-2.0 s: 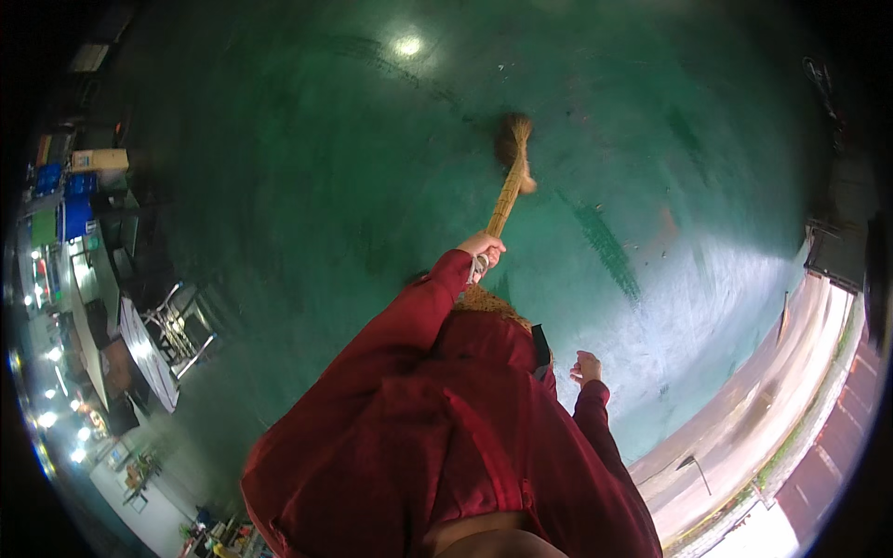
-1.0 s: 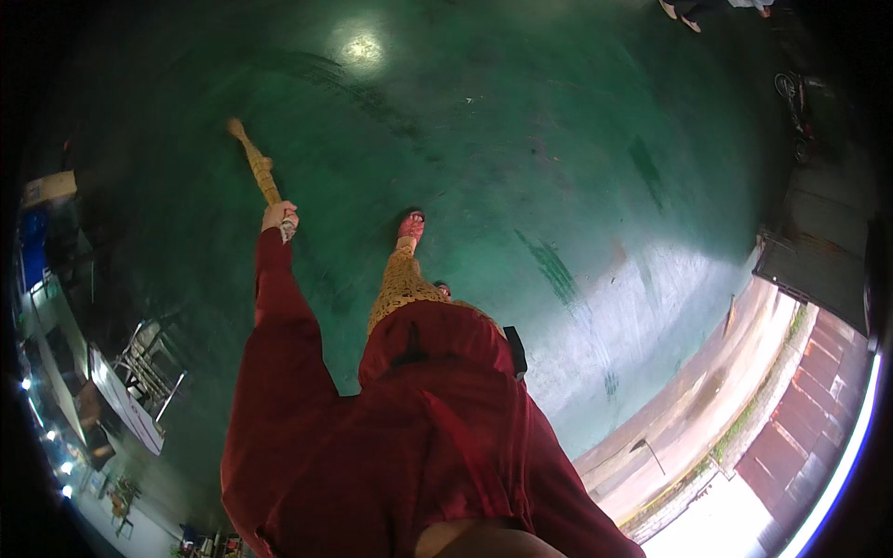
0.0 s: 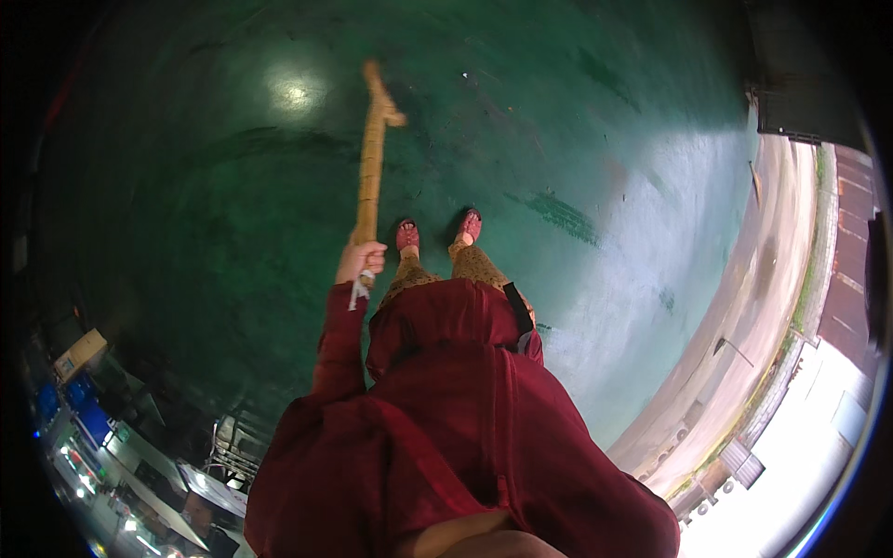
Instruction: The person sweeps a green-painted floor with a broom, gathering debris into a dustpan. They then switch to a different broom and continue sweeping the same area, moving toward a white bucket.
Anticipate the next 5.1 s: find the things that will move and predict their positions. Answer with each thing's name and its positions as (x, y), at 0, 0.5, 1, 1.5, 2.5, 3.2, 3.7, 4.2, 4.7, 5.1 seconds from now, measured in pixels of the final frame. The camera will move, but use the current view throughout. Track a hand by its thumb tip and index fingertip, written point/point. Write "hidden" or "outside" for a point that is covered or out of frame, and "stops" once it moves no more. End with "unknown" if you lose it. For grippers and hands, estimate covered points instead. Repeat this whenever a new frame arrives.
straw broom: (373, 153) (305, 153) (508, 183) (508, 133) (463, 78) (360, 40) (319, 21) (527, 65) (592, 131) (510, 123)
left hand: (382, 245)/(371, 249) (318, 197)/(305, 203) (478, 258)/(472, 254) (446, 224)/(440, 226) (437, 146)/(433, 117) (352, 118)/(342, 123) (323, 58)/(317, 56) (487, 105)/(488, 85) (532, 154)/(534, 142) (462, 146)/(454, 136)
right hand: (558, 384)/(557, 375) (532, 392)/(531, 384) (557, 291)/(553, 282) (575, 313)/(573, 304) (571, 256)/(566, 250) (584, 206)/(577, 202) (578, 288)/(574, 283) (507, 337)/(506, 331) (498, 340)/(498, 333) (508, 326)/(509, 318)

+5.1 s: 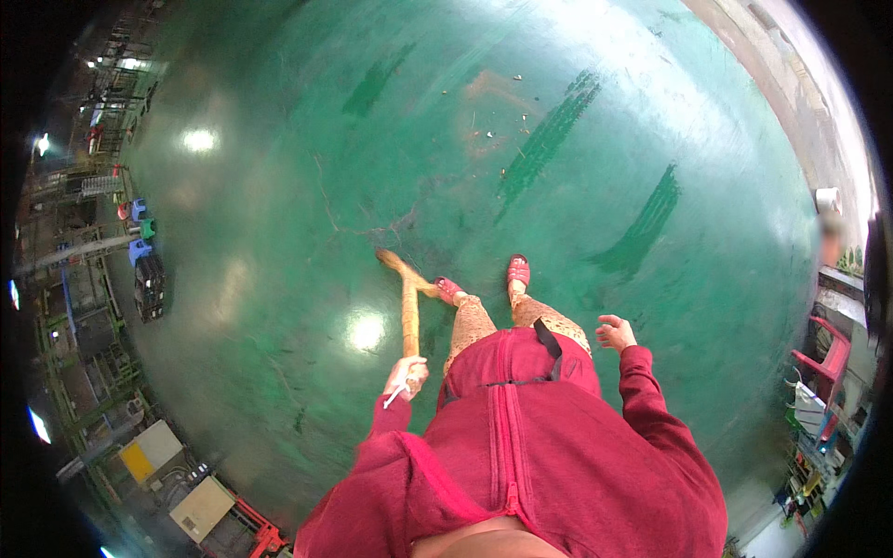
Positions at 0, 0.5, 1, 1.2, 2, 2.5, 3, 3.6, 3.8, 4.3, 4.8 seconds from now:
straw broom: (409, 304) (487, 183) (454, 276) (507, 243) (601, 275) (573, 245) (507, 116) (678, 262) (684, 214) (657, 105) (751, 216)
left hand: (422, 359)/(413, 363) (497, 233)/(488, 236) (446, 360)/(444, 358) (485, 298)/(486, 300) (529, 286)/(530, 283) (522, 245)/(522, 247) (456, 148)/(462, 142) (659, 259)/(656, 263) (654, 212)/(657, 216) (636, 134)/(635, 127) (724, 194)/(723, 200)
right hand: (604, 328)/(599, 318) (613, 358)/(609, 349) (605, 329)/(601, 320) (606, 342)/(603, 333) (579, 359)/(578, 350) (523, 396)/(524, 390) (579, 342)/(581, 335) (635, 342)/(634, 336) (660, 328)/(658, 322) (663, 321)/(661, 315) (657, 291)/(654, 289)

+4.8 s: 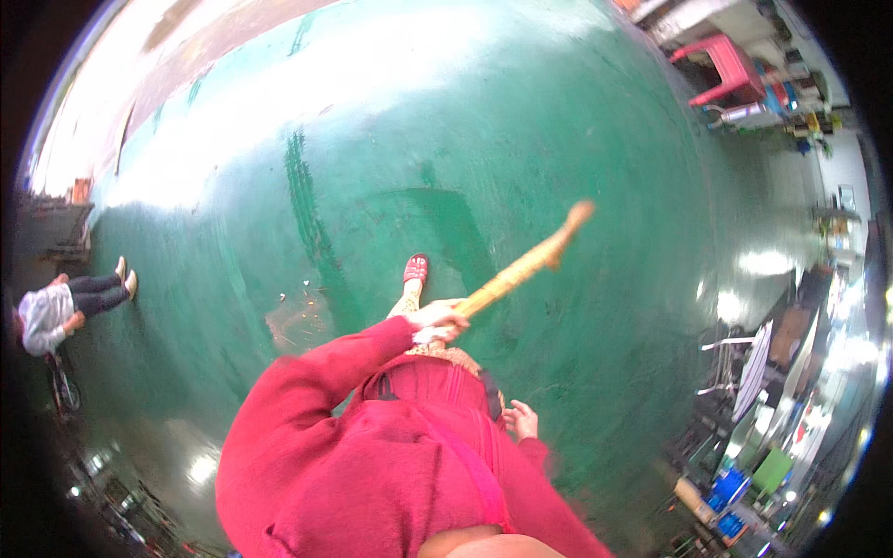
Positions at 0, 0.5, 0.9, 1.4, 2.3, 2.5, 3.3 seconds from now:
straw broom: (522, 269) (492, 191) (309, 169) (277, 187) (494, 48) (418, 29) (270, 64)
left hand: (467, 326)/(476, 309) (467, 219)/(472, 218) (318, 217)/(320, 220) (314, 229)/(307, 228) (496, 65)/(493, 66) (416, 61)/(415, 61) (307, 74)/(297, 81)
right hand: (514, 412)/(512, 403) (510, 435)/(510, 426) (541, 352)/(538, 343) (544, 308)/(537, 303) (588, 225)/(585, 224) (577, 171)/(574, 172) (550, 68)/(546, 73)

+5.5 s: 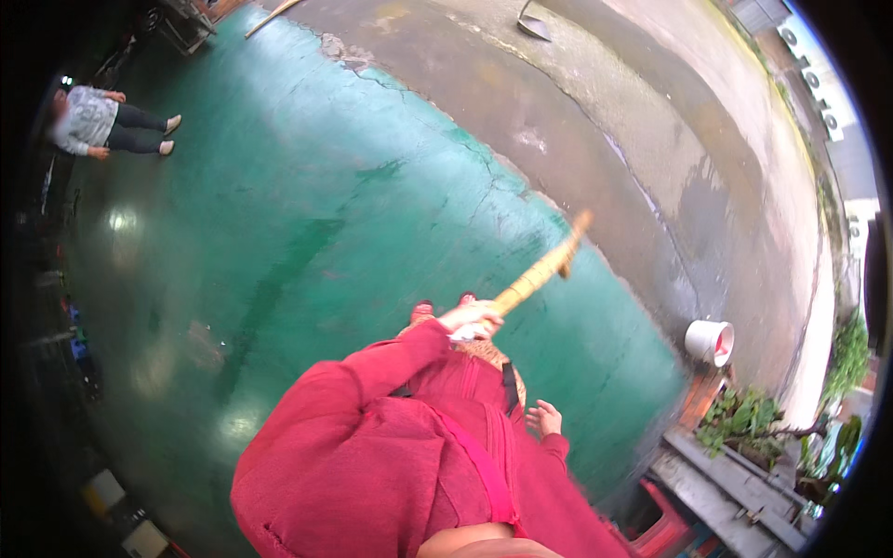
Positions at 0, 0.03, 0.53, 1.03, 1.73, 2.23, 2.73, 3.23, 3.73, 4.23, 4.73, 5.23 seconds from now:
straw broom: (539, 273) (553, 274) (494, 206) (256, 228) (342, 108) (363, 86) (221, 168) (270, 31) (284, 32) (173, 137) (145, 107) (185, 57)
left hand: (491, 324)/(492, 316) (513, 318)/(512, 313) (478, 238)/(473, 236) (272, 272)/(271, 271) (329, 164)/(336, 157) (360, 114)/(358, 116) (247, 180)/(245, 185) (274, 61)/(274, 65) (290, 40)/(288, 44) (189, 140)/(190, 143) (159, 107)/(161, 112) (192, 56)/(191, 60)
right hand: (533, 413)/(531, 404) (545, 408)/(544, 399) (551, 397)/(550, 389) (507, 248)/(505, 242) (488, 188)/(486, 188) (507, 129)/(505, 131) (462, 87)/(457, 89) (411, 66)/(407, 70) (409, 33)/(410, 38) (311, 2)/(312, 8) (271, 31)/(272, 37) (256, 19)/(259, 24)

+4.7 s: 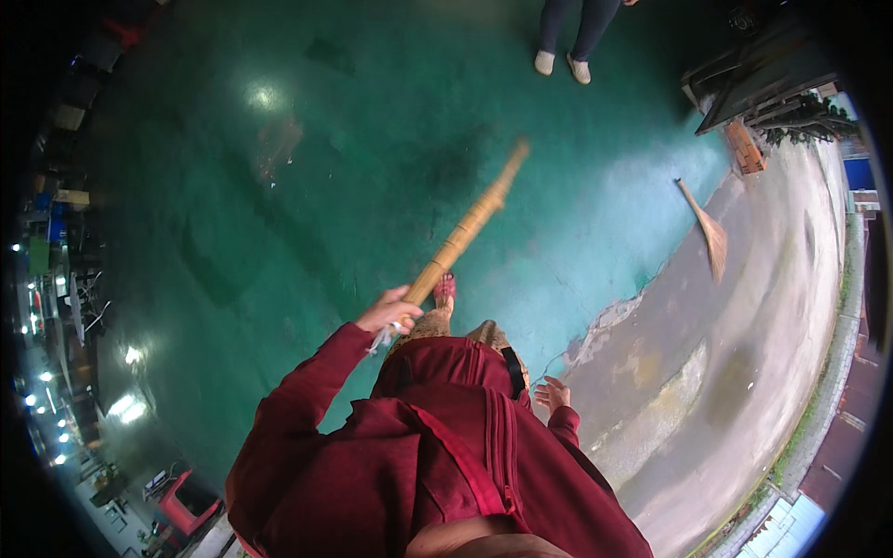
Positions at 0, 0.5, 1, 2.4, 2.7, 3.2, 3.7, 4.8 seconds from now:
straw broom: (467, 227) (585, 232) (428, 123) (425, 96) (354, 73) (475, 9) (435, 22) (314, 78)
left hand: (423, 311)/(426, 294) (575, 253)/(569, 252) (413, 178)/(408, 179) (404, 144)/(400, 147) (373, 113)/(366, 114) (469, 36)/(467, 38) (414, 46)/(412, 48) (343, 98)/(339, 102)
right hand: (547, 385)/(545, 378) (576, 371)/(574, 365) (603, 276)/(597, 270) (596, 220)/(591, 218) (577, 148)/(573, 149) (562, 115)/(556, 117) (563, 94)/(558, 98) (403, 21)/(403, 27)

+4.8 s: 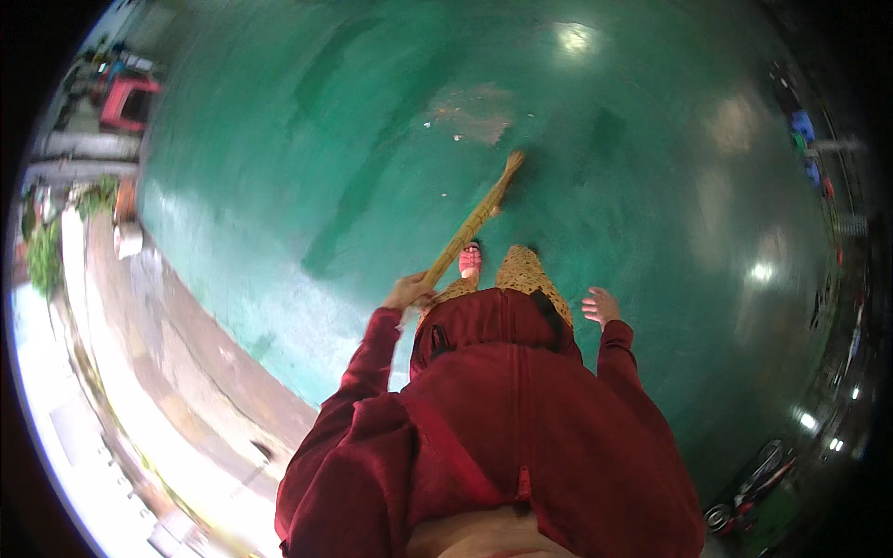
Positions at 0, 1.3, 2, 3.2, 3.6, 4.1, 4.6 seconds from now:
straw broom: (473, 223) (488, 169) (385, 237) (470, 125) (487, 146) (505, 111) (617, 195)
left hand: (429, 291)/(433, 276) (529, 224)/(524, 227) (445, 297)/(445, 296) (460, 208)/(456, 206) (491, 213)/(487, 215) (491, 211)/(487, 211) (587, 223)/(579, 225)
right hand: (592, 295)/(587, 290) (631, 218)/(624, 214) (616, 207)/(609, 206) (606, 233)/(600, 233) (607, 231)/(603, 229) (616, 247)/(608, 246) (623, 267)/(617, 265)

